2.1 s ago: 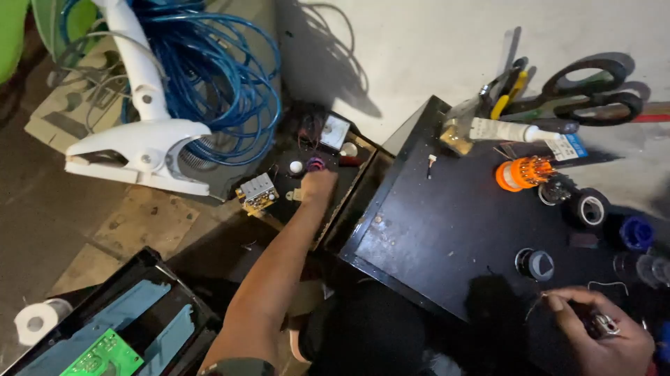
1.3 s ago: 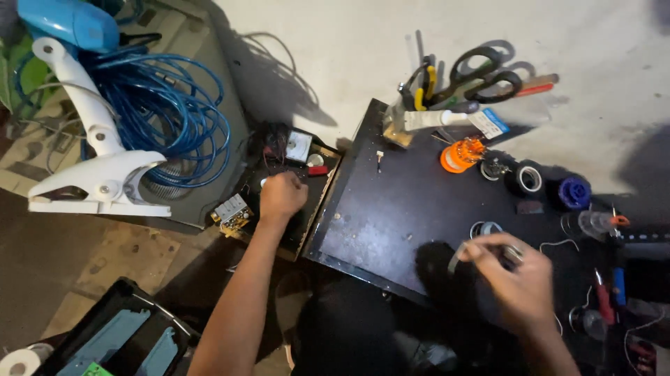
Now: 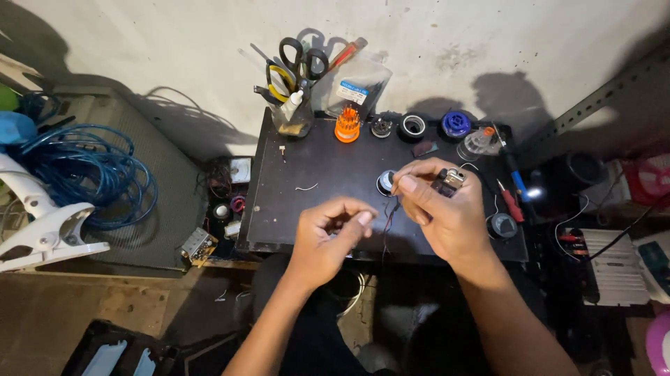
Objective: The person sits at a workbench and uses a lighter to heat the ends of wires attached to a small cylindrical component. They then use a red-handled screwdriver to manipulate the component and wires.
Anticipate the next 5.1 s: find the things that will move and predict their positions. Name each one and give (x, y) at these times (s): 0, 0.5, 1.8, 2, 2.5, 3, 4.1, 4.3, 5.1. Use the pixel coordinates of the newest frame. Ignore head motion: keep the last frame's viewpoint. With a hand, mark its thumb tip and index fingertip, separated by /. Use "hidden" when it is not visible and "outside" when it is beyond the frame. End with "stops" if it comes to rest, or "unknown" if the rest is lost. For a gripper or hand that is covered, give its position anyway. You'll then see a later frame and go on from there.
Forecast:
dark purple lighter: (447, 183) (469, 168) (491, 207) (467, 182) (448, 168) (435, 177) (427, 183) (426, 182) (428, 172)
short thin dark wire: (394, 190) (415, 165) (421, 185) (407, 171) (402, 162) (397, 177) (393, 186) stops
left hand: (368, 215)/(375, 217) (327, 252)/(330, 249) (388, 197)/(390, 194) (377, 161)/(385, 155) (394, 162)/(393, 154) (391, 180)/(400, 183) (388, 193)/(396, 190) (388, 194)/(395, 189) (385, 189)/(388, 183)
right hand: (402, 179)/(403, 178) (427, 160)/(425, 163) (431, 183)/(437, 182) (418, 169)/(420, 169) (411, 161)/(410, 160) (404, 177)/(401, 176) (398, 185)/(398, 184) stops

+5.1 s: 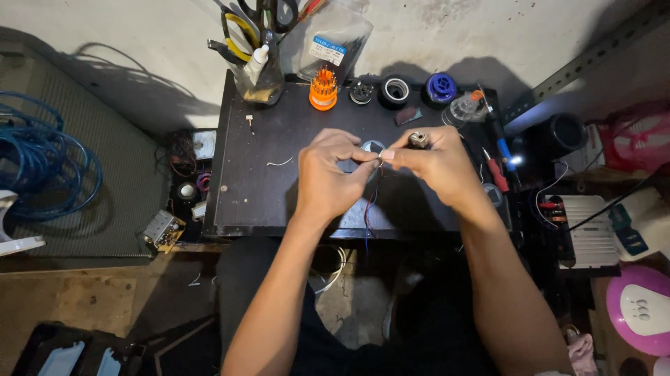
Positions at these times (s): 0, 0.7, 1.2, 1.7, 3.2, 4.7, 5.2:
dark purple lighter: (418, 141) (420, 140) (418, 145) (426, 142) (433, 142) (425, 163) (424, 149)
short thin dark wire: (379, 158) (383, 156) (380, 163) (388, 159) (392, 163) (393, 162) (389, 145)
left hand: (371, 161)/(375, 154) (375, 163)/(382, 160) (377, 169)/(374, 165) (382, 165)/(389, 160) (389, 174)/(387, 164) (387, 166)/(390, 159) (381, 148)/(387, 143)
right hand: (386, 159)/(387, 155) (390, 154)/(389, 150) (389, 160)/(389, 159) (394, 157)/(393, 155) (397, 156)/(399, 153) (401, 160)/(396, 160) (417, 135)/(407, 133)

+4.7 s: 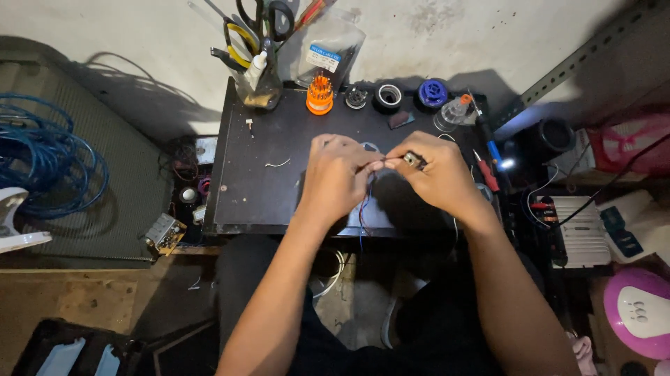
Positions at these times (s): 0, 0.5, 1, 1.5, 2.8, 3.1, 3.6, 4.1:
dark purple lighter: (415, 161) (414, 148) (408, 165) (400, 166) (416, 162) (412, 158) (422, 171) (414, 164)
short thin dark wire: (384, 161) (378, 143) (383, 147) (381, 148) (383, 151) (385, 158) (361, 147) (376, 149)
left hand: (379, 165)/(382, 158) (371, 146)/(376, 140) (374, 149)/(379, 143) (375, 150)/(379, 146) (378, 156)/(380, 152) (381, 153)/(381, 159) (354, 146)/(356, 147) (374, 154)/(369, 146)
right hand: (392, 159)/(387, 158) (406, 135)/(397, 134) (402, 134)/(394, 164) (396, 140)/(388, 159) (391, 149)/(385, 147) (397, 150)/(390, 149) (405, 181)/(409, 181) (411, 130)/(399, 169)

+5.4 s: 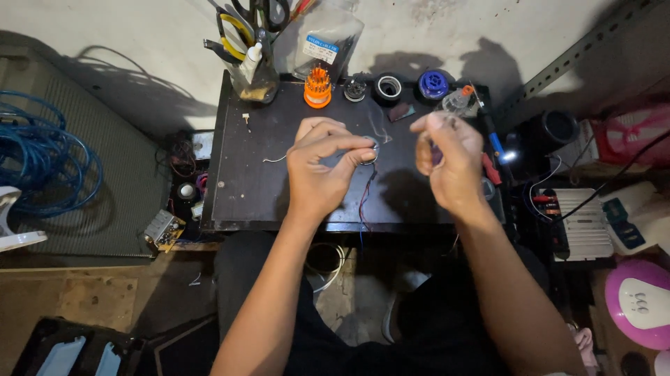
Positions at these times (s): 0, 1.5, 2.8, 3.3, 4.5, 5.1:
dark purple lighter: (437, 148) (400, 192) (407, 192) stops
short thin dark wire: (377, 145) (360, 136) (384, 154) (386, 155) (373, 136) (384, 141)
left hand: (378, 149)/(369, 142) (357, 138)/(353, 138) (383, 156)/(380, 157) (385, 157)/(382, 159) (367, 138)/(367, 143) (378, 143)/(378, 144)
right hand: (432, 118)/(414, 127) (394, 190)/(400, 190) (400, 148)/(392, 145) (397, 151)/(390, 154) (427, 176)/(424, 178) (407, 223)/(400, 236)

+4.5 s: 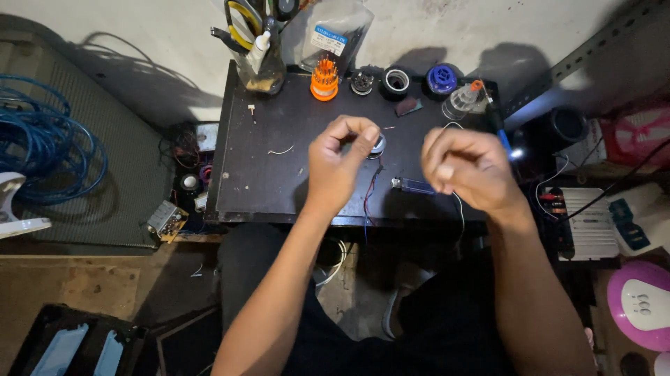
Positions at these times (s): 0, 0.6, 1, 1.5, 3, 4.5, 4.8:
short thin dark wire: (382, 128) (394, 134) (389, 133) (384, 172) (405, 185) (403, 194) (400, 193)
long thin white wire: (457, 198) (457, 198) (457, 198) (459, 199) (513, 286) (467, 271) (469, 272)
left hand: (376, 131)/(375, 136) (388, 136)/(387, 137) (384, 135)/(382, 136) (379, 173)/(376, 173) (400, 184)/(406, 187) (401, 195)/(407, 202) (395, 199)/(399, 192)
right hand: (437, 170)/(433, 173) (414, 218)/(406, 230) (438, 197)/(430, 198) (408, 214)/(409, 222) (415, 177)/(417, 182) (406, 182)/(412, 187) (402, 184)/(409, 191)

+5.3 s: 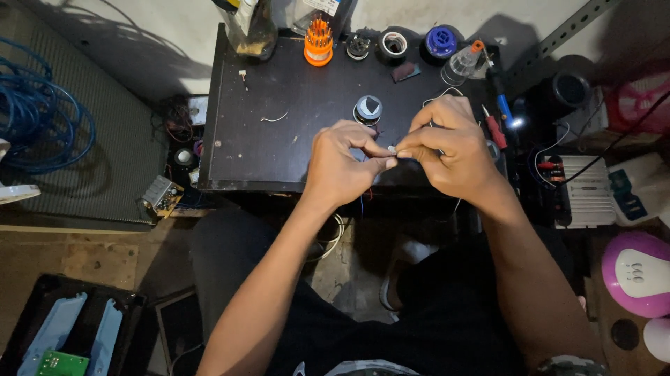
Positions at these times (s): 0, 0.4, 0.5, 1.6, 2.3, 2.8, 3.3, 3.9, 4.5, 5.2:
short thin dark wire: (396, 156) (401, 148) (402, 150) (403, 140) (397, 127) (400, 122) (406, 110) (395, 99) (430, 81) (428, 88)
long thin white wire: (457, 203) (461, 196) (463, 196) (469, 194) (471, 194) (469, 184) (465, 169) (464, 177) (453, 153) (455, 157)
left hand: (392, 161)/(390, 154) (395, 154)/(407, 156) (397, 156)/(406, 158) (395, 147)/(399, 144) (389, 136)/(389, 127) (394, 132)/(399, 129) (398, 122)/(398, 112) (357, 118)/(353, 114) (358, 177)/(350, 179) (375, 172)/(376, 168)
right hand: (395, 145)/(403, 150) (406, 135)/(410, 141) (406, 139)/(411, 143) (407, 127)/(411, 133) (402, 116)/(407, 123) (404, 112)/(408, 117) (411, 100)/(413, 101) (399, 104)/(398, 98) (426, 88)/(427, 80) (421, 96)/(425, 85)

